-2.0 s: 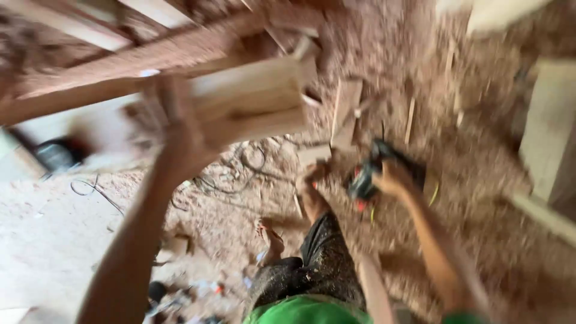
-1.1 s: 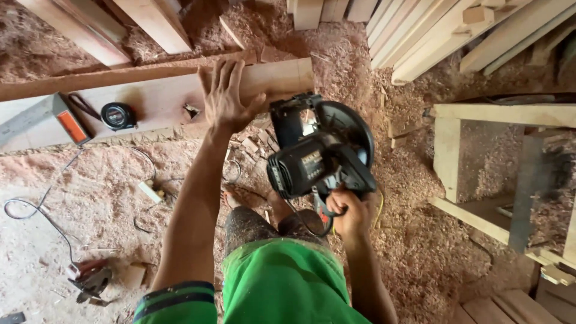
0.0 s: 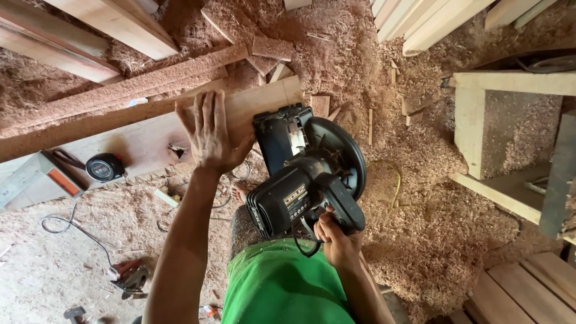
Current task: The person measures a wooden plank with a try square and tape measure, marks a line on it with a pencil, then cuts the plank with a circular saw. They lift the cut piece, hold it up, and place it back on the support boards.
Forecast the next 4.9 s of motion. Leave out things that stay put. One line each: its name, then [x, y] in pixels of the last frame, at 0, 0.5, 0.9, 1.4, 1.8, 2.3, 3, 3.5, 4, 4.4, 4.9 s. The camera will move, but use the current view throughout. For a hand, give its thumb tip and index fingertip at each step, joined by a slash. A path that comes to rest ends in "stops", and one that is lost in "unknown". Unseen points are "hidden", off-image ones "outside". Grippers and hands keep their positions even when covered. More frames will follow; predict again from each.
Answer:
black circular saw: [306, 171] [306, 174] [304, 169] [299, 165] [299, 159] [300, 154] [313, 144] [322, 137] [328, 127] [311, 89] [397, 108]
left hand: [254, 132]/[216, 92] [254, 134]/[217, 94] [251, 133]/[217, 92] [255, 135]/[245, 104] [254, 135]/[244, 101] [257, 135]/[245, 98] [260, 134]/[248, 97] [261, 136]/[251, 98] [268, 137]/[251, 97] [267, 145]/[240, 100] [261, 133]/[247, 102]
right hand: [324, 219]/[328, 210] [323, 219]/[327, 206] [321, 212]/[326, 205] [320, 209]/[324, 201] [318, 201]/[323, 189] [318, 192]/[323, 183] [323, 178]/[328, 170] [328, 170]/[331, 161] [328, 162]/[329, 152] [310, 125]/[313, 105] [398, 132]/[409, 122]

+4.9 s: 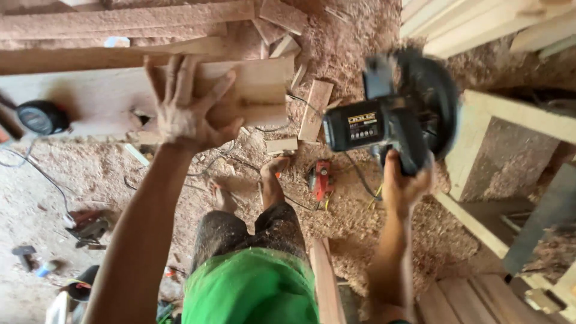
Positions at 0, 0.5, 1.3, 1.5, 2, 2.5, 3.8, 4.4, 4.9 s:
black circular saw: [396, 112] [382, 124] [350, 108] stops
long wooden plank: [126, 103] [126, 103] [126, 103] [126, 103] [126, 103] [126, 103] [14, 80] [71, 104] [94, 57]
steel try square with orange-striped handle: [4, 129] [4, 129] [4, 129] [4, 129] [4, 129] outside outside outside outside
black tape measure: [42, 117] [42, 117] [42, 117] [42, 117] [42, 117] [23, 110] hidden hidden hidden
left hand: [242, 114]/[232, 73] [246, 114]/[229, 67] [234, 106]/[212, 57] [248, 97]/[223, 40] [264, 91]/[238, 29] outside outside outside outside
right hand: [393, 146]/[407, 138] [364, 101]/[365, 100] [265, 169]/[271, 143] [277, 193]/[266, 179] [258, 188]/[262, 184] outside [1, 146]/outside [89, 177]/[47, 92] [40, 92]/[61, 84]

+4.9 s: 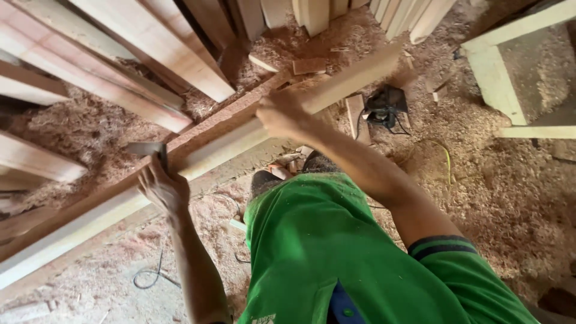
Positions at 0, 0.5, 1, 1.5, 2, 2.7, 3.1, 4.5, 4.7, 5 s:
long wooden plank: [216, 151] [214, 149] [200, 175] [230, 178] stops
steel try square with orange-striped handle: [151, 150] [173, 137] [127, 178] [109, 217] stops
black tape measure: hidden hidden hidden [279, 167] [278, 177] [332, 180] [335, 176] [168, 213] [146, 221] [146, 220]
left hand: [159, 154]/[150, 143] [175, 130]/[166, 115] [149, 185]/[124, 177] [211, 180]/[204, 163] [280, 174]/[268, 157] [361, 169]/[330, 154] [363, 164]/[325, 145] [193, 192]/[187, 192] [172, 200]/[170, 200] [170, 203]/[167, 202]
right hand: [262, 126]/[266, 121] [271, 113]/[239, 85] [286, 150]/[278, 113] [255, 160]/[259, 162] [278, 174]/[272, 164] [346, 160]/[337, 153] [359, 154]/[351, 143] [400, 71]/[397, 83] [405, 69]/[402, 81] [410, 65]/[408, 76]

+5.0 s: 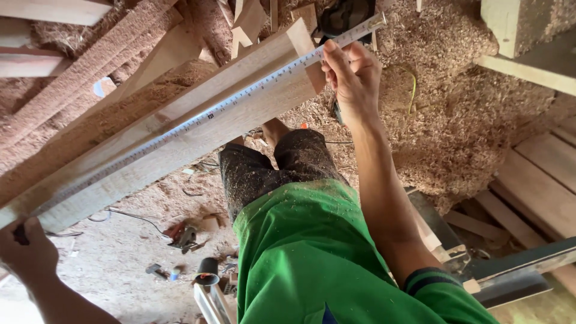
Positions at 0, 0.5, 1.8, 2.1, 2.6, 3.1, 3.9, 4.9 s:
black tape measure: [21, 234] [27, 240] [12, 239] [12, 239] [11, 238] [2, 239] [21, 221] [9, 228]
left hand: [32, 228]/[30, 225] [39, 236]/[36, 235] [27, 230]/[21, 235] [27, 231]/[22, 234] [27, 230]/[21, 235] [27, 225]/[18, 228] [41, 211]/[27, 215] [19, 219]/[5, 227]
right hand: [329, 48]/[328, 62] [320, 70]/[321, 85] [314, 75]/[324, 94] [313, 76]/[323, 95] [312, 74]/[326, 95] [314, 72]/[327, 93] [184, 150]/[188, 148] [193, 124]/[198, 108]

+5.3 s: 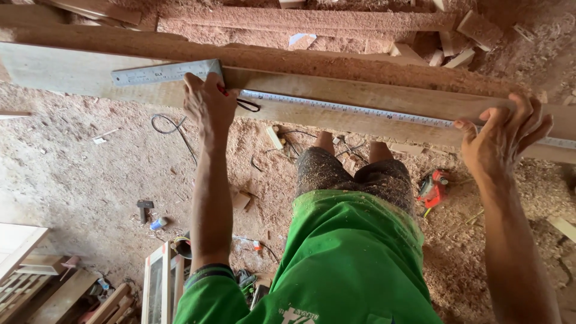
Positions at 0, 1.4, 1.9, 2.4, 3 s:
black tape measure: [222, 91] [252, 97] [263, 95] stops
left hand: [233, 94]/[220, 89] [236, 82]/[222, 64] [239, 82]/[229, 70] [239, 81]/[224, 65] [243, 84]/[231, 70]
right hand: [463, 131]/[492, 122] [341, 45]/[333, 62] [264, 87]/[264, 88] [268, 90]/[268, 90] [272, 91]/[270, 89]

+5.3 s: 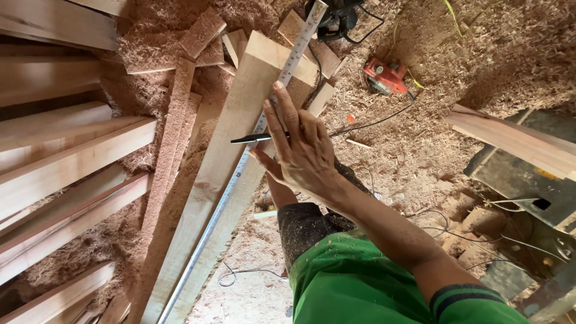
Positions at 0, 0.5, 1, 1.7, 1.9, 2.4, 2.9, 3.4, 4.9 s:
black tape measure: hidden hidden hidden [174, 318] [176, 313] [173, 315] [175, 311] [169, 319] [251, 320]
black pen: [256, 138] [255, 135] [253, 134] hidden hidden hidden hidden hidden outside
right hand: [252, 151]/[272, 102] [252, 153]/[271, 102] [250, 153]/[275, 101] [304, 95]/[325, 70] [298, 91]/[322, 64] [258, 122]/[282, 77] [261, 116]/[289, 68] [261, 119]/[299, 72] outside

